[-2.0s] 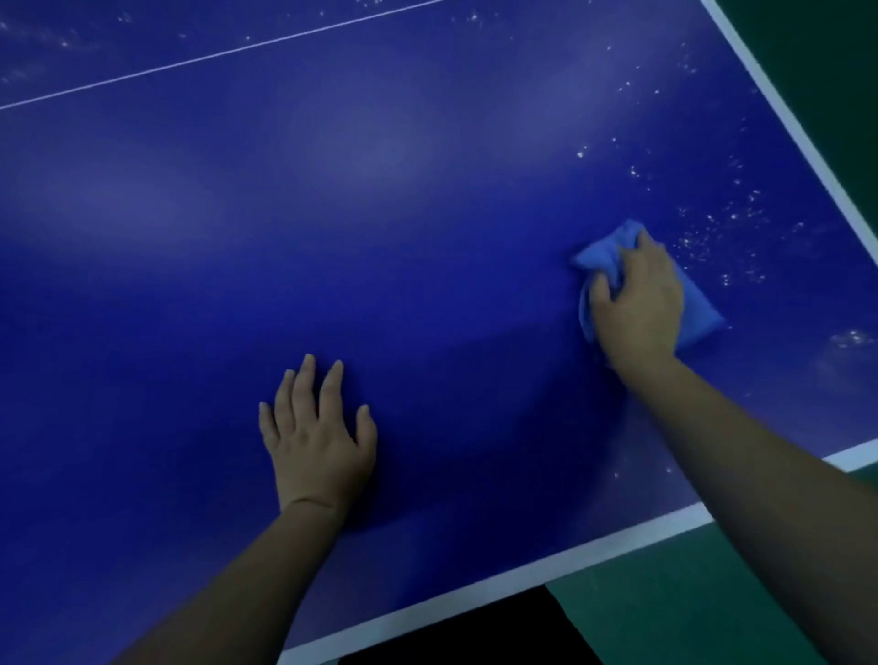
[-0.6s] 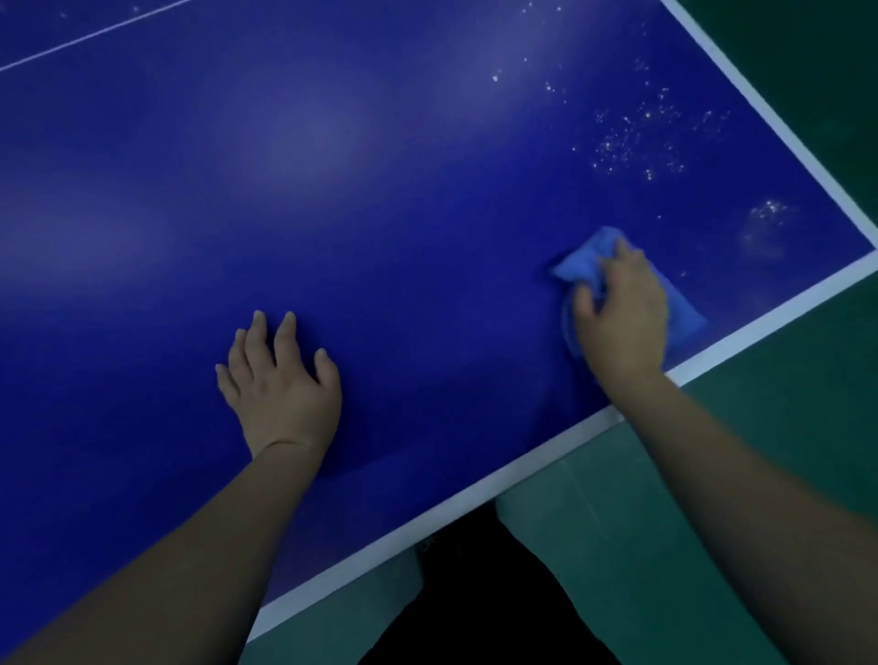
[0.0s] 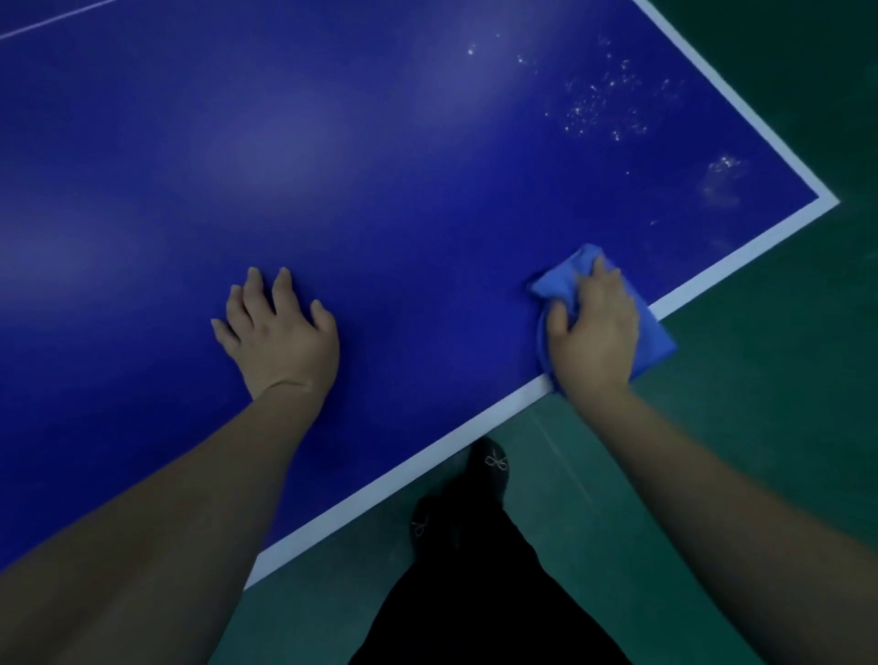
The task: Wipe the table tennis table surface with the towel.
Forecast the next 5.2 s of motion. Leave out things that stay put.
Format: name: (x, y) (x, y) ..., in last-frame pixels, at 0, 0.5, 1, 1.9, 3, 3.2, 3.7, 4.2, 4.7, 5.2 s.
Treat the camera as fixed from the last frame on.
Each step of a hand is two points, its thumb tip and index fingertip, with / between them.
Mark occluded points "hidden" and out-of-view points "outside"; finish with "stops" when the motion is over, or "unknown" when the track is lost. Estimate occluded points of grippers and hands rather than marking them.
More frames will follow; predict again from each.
blue folded towel: (598, 318) (666, 246) (667, 233) (711, 198) (623, 137) (661, 139) (611, 149) (561, 137) (613, 123) (648, 135)
left hand: (315, 305)/(281, 277) (412, 293)/(384, 261) (485, 264)/(447, 238) (474, 270)/(443, 239) (483, 266)/(441, 243) stops
right hand: (561, 304)/(576, 291) (632, 236)/(647, 223) (631, 237)/(635, 205) (676, 204)/(682, 172) (598, 144)/(588, 118) (628, 135)/(633, 115) (581, 151)/(580, 126) (532, 144)/(522, 121) (584, 122)/(582, 90) (621, 135)/(620, 108)

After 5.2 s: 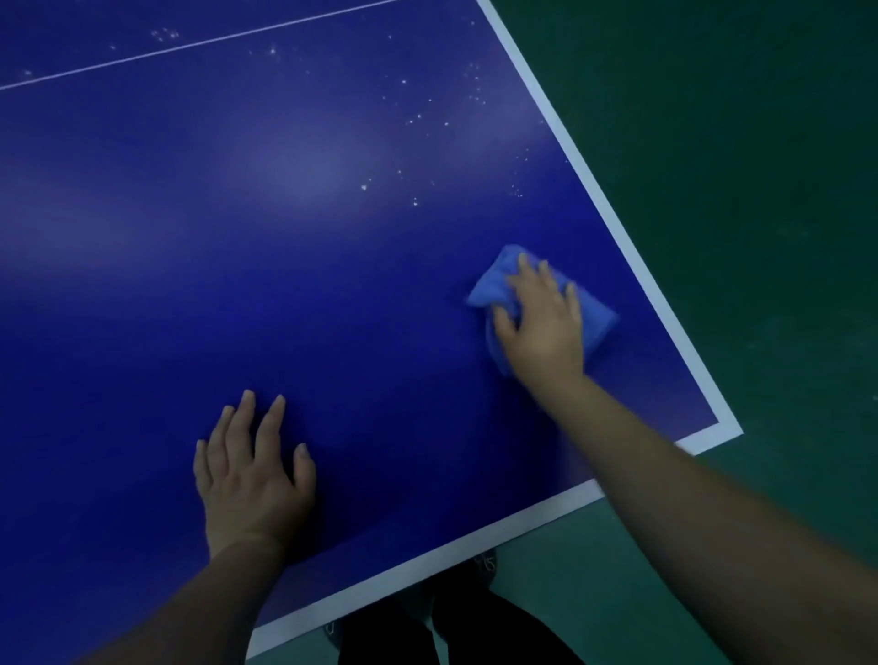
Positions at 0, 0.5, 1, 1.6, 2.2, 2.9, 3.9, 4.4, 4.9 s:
blue folded towel: (538, 308) (604, 359) (568, 346) (515, 250) (417, 210) (386, 124) (487, 151) (535, 180) (526, 189)
left hand: (299, 447)/(273, 403) (299, 447)/(274, 402) (297, 440)/(275, 400) (279, 278)/(244, 249) stops
right hand: (505, 305)/(514, 271) (568, 348)/(589, 311) (535, 333)/(549, 302) (479, 243)/(488, 223) (382, 220)/(376, 196) (352, 119)/(359, 93) (455, 133)/(475, 111) (504, 165)/(527, 141) (494, 173)/(515, 148)

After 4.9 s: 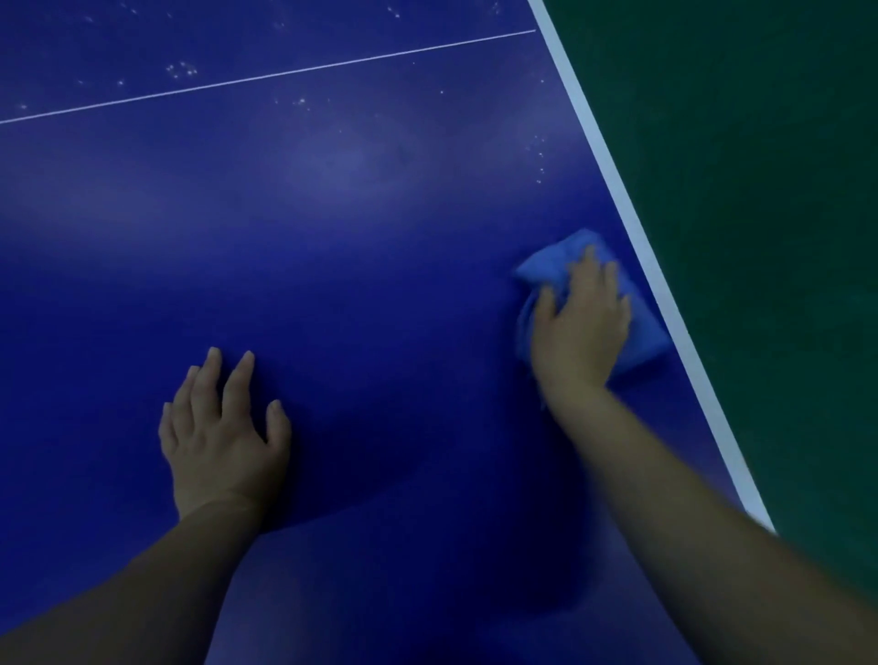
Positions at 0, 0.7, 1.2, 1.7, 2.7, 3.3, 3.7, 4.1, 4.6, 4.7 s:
blue folded towel: (589, 310) (479, 386) (504, 436) (538, 465) (530, 393) (548, 272) (567, 287) (539, 199) (527, 166) (499, 128)
left hand: (273, 405)/(242, 358) (271, 405)/(239, 358) (271, 405)/(240, 359) (271, 405)/(240, 359) (378, 456)/(337, 423) (403, 446)/(357, 426) (403, 441)/(356, 420) (402, 380)/(357, 392) stops
right hand: (551, 287)/(580, 256) (451, 402)/(434, 365) (475, 462)/(459, 423) (512, 490)/(494, 448) (509, 417)/(481, 382) (533, 295)/(502, 263) (551, 311)/(518, 289) (532, 230)/(499, 211) (526, 202)/(492, 193) (496, 157)/(463, 145)

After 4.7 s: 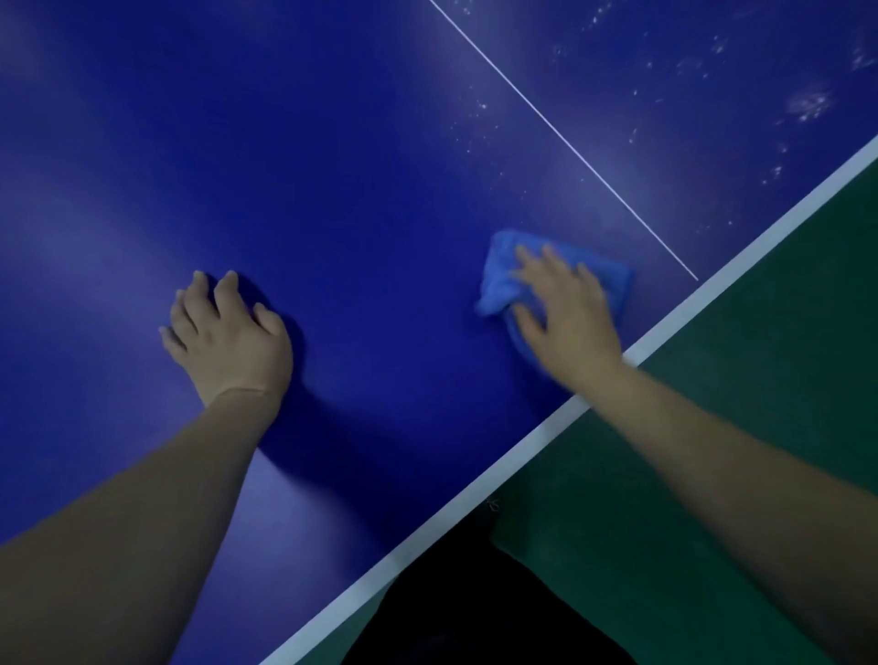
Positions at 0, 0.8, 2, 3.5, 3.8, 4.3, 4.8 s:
blue folded towel: (551, 289) (463, 197) (483, 85) (737, 177) (669, 199) (615, 139) (559, 57)
left hand: (254, 312)/(227, 283) (259, 312)/(228, 283) (256, 312)/(227, 285) (462, 217)/(436, 184) (477, 178)/(442, 156) (473, 180)/(440, 158) (472, 187)/(438, 163)
right hand: (519, 301)/(516, 264) (433, 215)/(424, 186) (448, 85)/(457, 52) (710, 179)/(713, 152) (647, 220)/(626, 205) (603, 164)/(582, 145) (541, 78)/(528, 56)

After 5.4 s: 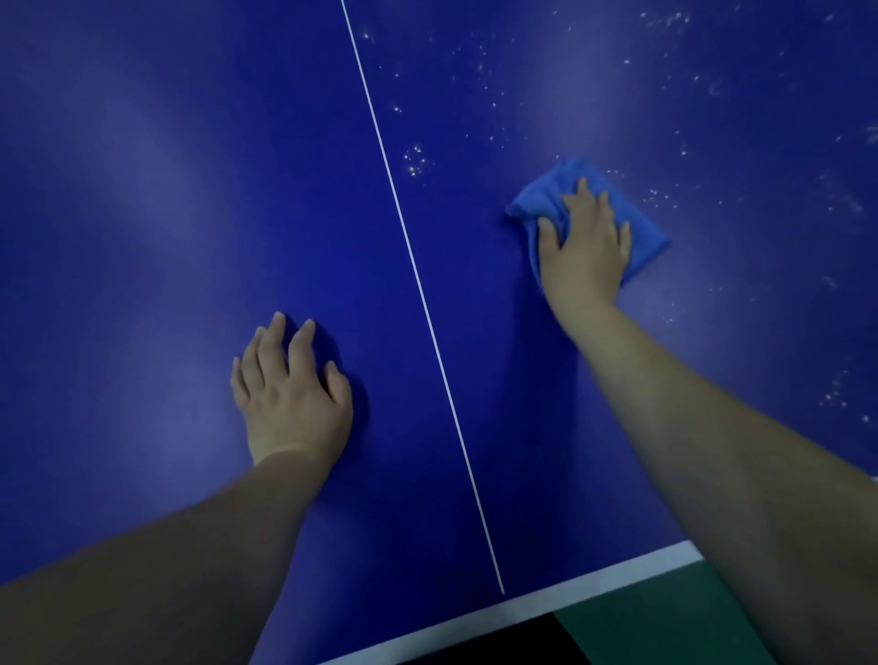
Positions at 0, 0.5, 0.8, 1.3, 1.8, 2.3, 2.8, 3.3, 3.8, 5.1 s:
blue folded towel: (583, 230) (533, 243) (440, 184) (415, 110) (417, 69) (492, 77) (484, 75) (372, 20) (424, 7) (520, 220)
right hand: (549, 222)/(566, 198) (498, 254)/(502, 226) (419, 207)/(407, 181) (390, 134)/(380, 105) (388, 85)/(382, 54) (462, 86)/(465, 64) (452, 83)/(457, 63) (341, 27)/(342, 10) (396, 5)/outside (500, 236)/(496, 206)

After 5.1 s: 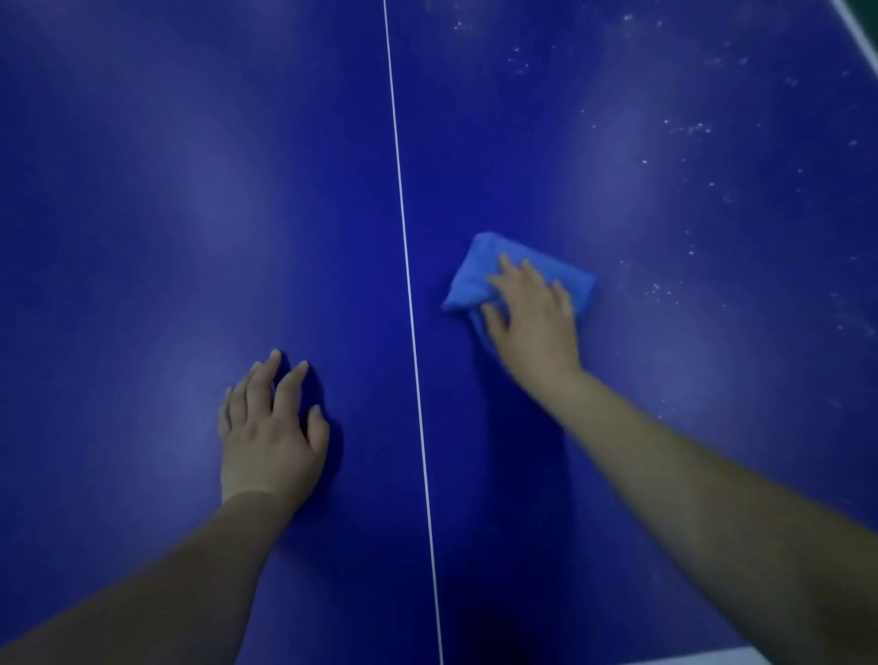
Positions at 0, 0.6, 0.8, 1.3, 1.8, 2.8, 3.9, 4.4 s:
blue folded towel: (517, 293) (636, 383) (542, 464) (529, 530) (553, 579) (795, 541) (853, 423) (794, 390)
left hand: (308, 411)/(296, 372) (329, 420)/(315, 380) (382, 460)/(369, 415) (374, 458)/(364, 413) (376, 456)/(363, 411) (607, 498)/(585, 446) (613, 495)/(579, 447) (618, 498)/(577, 449)
right hand: (495, 306)/(496, 277) (598, 387)/(608, 355) (510, 487)/(512, 448) (494, 557)/(493, 512) (521, 608)/(514, 560) (758, 556)/(757, 514) (816, 432)/(815, 397) (759, 401)/(758, 371)

